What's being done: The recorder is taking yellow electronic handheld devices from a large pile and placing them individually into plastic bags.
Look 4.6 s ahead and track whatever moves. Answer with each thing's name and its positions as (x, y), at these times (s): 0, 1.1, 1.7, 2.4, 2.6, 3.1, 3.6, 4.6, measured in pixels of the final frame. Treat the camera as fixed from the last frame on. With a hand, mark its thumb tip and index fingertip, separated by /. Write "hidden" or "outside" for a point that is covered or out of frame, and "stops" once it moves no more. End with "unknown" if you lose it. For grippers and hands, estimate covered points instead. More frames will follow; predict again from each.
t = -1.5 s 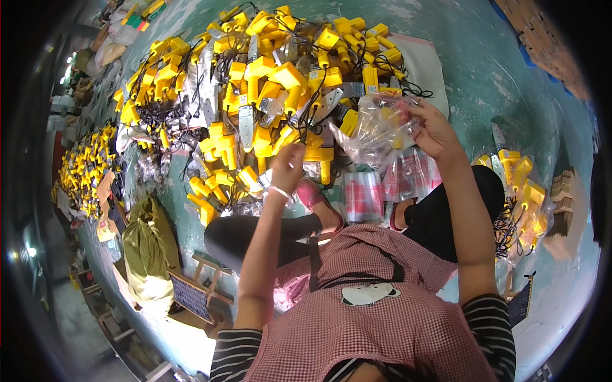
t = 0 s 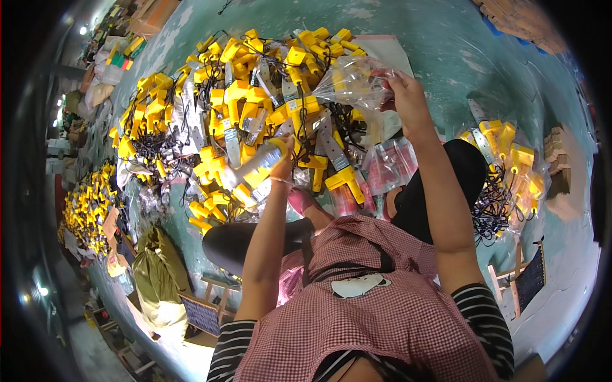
yellow handheld device with metal blade: (258, 164) (343, 210) (306, 206) (299, 171) (281, 171) (254, 166) (248, 159) (522, 170)
clear plastic bag: (352, 84) (274, 123) (361, 155) (305, 132) (292, 125) (259, 126) (258, 172) (524, 173)
left hand: (289, 136)/(283, 133) (331, 259)/(334, 250) (296, 258)/(283, 233) (268, 243)/(267, 207) (242, 243)/(260, 207) (209, 246)/(236, 198) (223, 235)/(231, 211) (333, 274)/(324, 243)
right hand: (392, 74)/(378, 73) (354, 98)/(335, 97) (371, 91)/(370, 78) (302, 225)/(286, 225) (330, 189)/(322, 184) (312, 185)/(319, 174) (306, 289)/(304, 282) (536, 166)/(548, 161)

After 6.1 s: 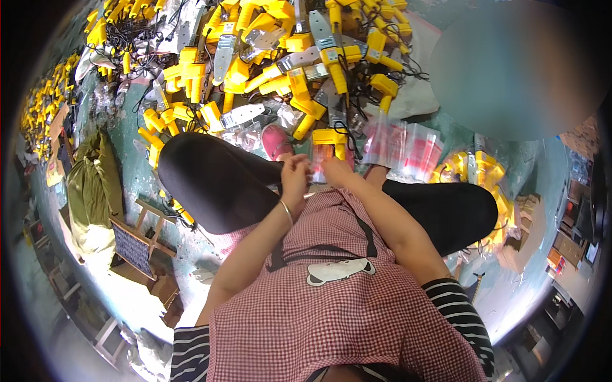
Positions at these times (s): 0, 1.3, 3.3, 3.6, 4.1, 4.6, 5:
clear plastic bag: (327, 164) (360, 135) (287, 84) (284, 78) (322, 104) (505, 117) (500, 127)
left hand: (306, 163)/(306, 155) (316, 161)/(317, 155) (214, 109)/(222, 88) (215, 111)/(226, 104) (321, 122)/(320, 120) (322, 94)/(322, 100) (342, 72)/(336, 81)
right hand: (325, 172)/(325, 167) (394, 114)/(397, 117) (333, 109)/(321, 105) (350, 82)/(347, 92) (327, 138)/(332, 132) (524, 138)/(525, 129) (534, 143)/(529, 125)

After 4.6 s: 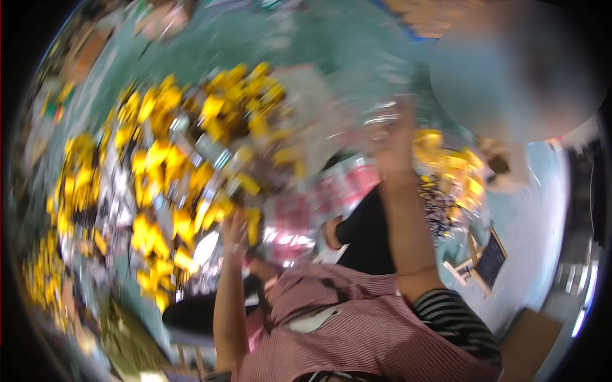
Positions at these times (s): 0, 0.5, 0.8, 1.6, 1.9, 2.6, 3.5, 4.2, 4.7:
yellow handheld device with metal blade: (227, 164) (226, 168) (191, 185) (214, 270) (217, 281) (200, 292) (340, 344) (465, 158) (441, 160)
clear plastic bag: (354, 124) (354, 140) (305, 130) (228, 225) (230, 245) (220, 285) (355, 319) (467, 148) (439, 154)
left hand: (239, 210)/(242, 214) (246, 176)/(249, 184) (214, 207)/(215, 210) (224, 310)/(227, 281) (221, 329)/(211, 294) (182, 352)/(200, 316) (261, 350)/(255, 301) outside/(371, 380) outside
right hand: (385, 122)/(381, 112) (392, 118)/(377, 107) (348, 99)/(334, 90) (280, 263)/(268, 254) (261, 307)/(250, 309) (280, 263)/(271, 261) (455, 209)/(416, 255) (448, 161)/(441, 158) (477, 171)/(483, 169)

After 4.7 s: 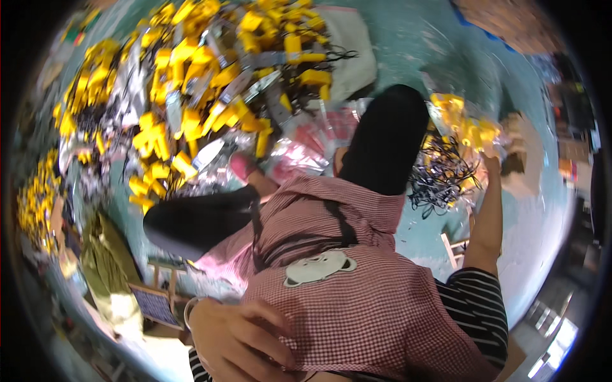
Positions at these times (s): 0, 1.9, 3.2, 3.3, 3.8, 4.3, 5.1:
yellow handheld device with metal blade: (259, 28) (259, 28) (259, 28) (259, 28) (259, 28) (244, 17) (335, 145)
clear plastic bag: hidden (304, 108) (311, 127) (294, 125) (433, 35) (410, 60) (307, 29)
left hand: outside/(238, 370) (221, 258)/(239, 236) (279, 138)/(277, 134) (264, 132)/(259, 138) (255, 72)/(246, 73) (241, 28)/(245, 36) (279, 217)/(305, 206)
right hand: (508, 158)/(513, 159) (337, 109)/(319, 108) (271, 159)/(273, 154) (295, 108)/(299, 108) (509, 81)/(495, 50) (469, 66)/(440, 44) (403, 29)/(374, 18)

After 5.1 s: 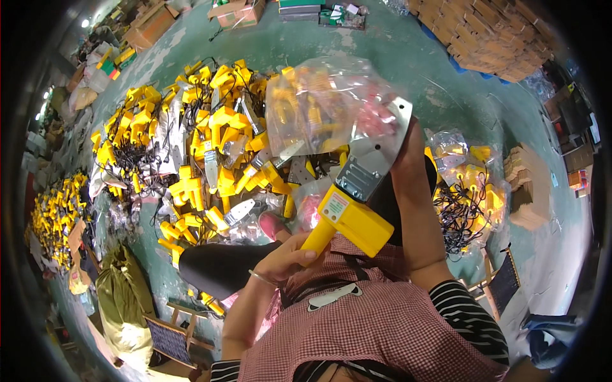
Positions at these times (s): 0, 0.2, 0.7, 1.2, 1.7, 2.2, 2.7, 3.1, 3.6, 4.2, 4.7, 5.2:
yellow handheld device with metal blade: (354, 196) (361, 205) (305, 199) (284, 171) (259, 174) (287, 199) (354, 198) (381, 137) (499, 178) hidden hidden hidden
clear plastic bag: (330, 107) (360, 109) (356, 114) (295, 122) (260, 133) (301, 190) (360, 198) (379, 151) (500, 172) hidden hidden hidden
left hand: (312, 252)/(329, 248) (333, 249)/(340, 249) (292, 252)/(284, 235) (269, 224)/(271, 205) (224, 238)/(250, 210) (221, 243)/(252, 226) (252, 203)/(260, 190) (372, 199)/(357, 164) (299, 211)/(300, 193) (297, 214)/(291, 211) (321, 203)/(322, 205) (304, 208)/(297, 208)
right hand: (397, 102)/(377, 96) (407, 104)/(391, 96) (378, 93)/(379, 87) (330, 172)/(321, 154) (315, 183)/(317, 179) (349, 120)/(312, 123) (430, 92)/(412, 113) (394, 183)/(372, 170) (488, 181)/(497, 184) (382, 108)/(380, 90) (333, 199)/(333, 189) (318, 209)/(320, 208)

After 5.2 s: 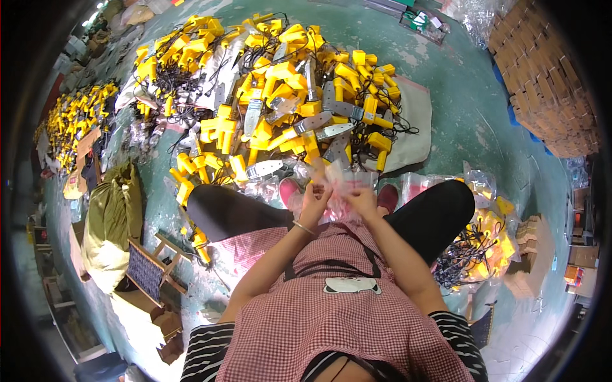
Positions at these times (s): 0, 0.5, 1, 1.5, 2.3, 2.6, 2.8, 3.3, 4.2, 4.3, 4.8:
yellow handheld device with metal blade: (363, 113) (363, 113) (363, 113) (358, 115) (378, 153) (369, 203) (363, 197) (354, 156) (310, 125) (308, 129) (293, 126)
clear plastic bag: (339, 186) (329, 186) (370, 161) (468, 165) (407, 113) (363, 117) (372, 112) (397, 117) (329, 79) (323, 83) (319, 96)
left hand: (332, 189)/(324, 186) (321, 179)/(311, 179) (355, 172)/(355, 173) (371, 120)/(374, 131) (362, 202)/(357, 198) (344, 236)/(347, 248) (332, 243)/(332, 233) (327, 201)/(330, 182) (251, 172)/(289, 152) (246, 175)/(287, 155) (225, 182)/(266, 151)
right hand: (343, 194)/(345, 194) (345, 181)/(342, 188) (412, 137)/(413, 136) (496, 148)/(503, 147) (441, 108)/(431, 98) (422, 117)/(405, 101) (447, 111)/(436, 102) (386, 162)/(383, 146) (372, 162)/(380, 153) (367, 147)/(376, 137) (348, 176)/(347, 171)

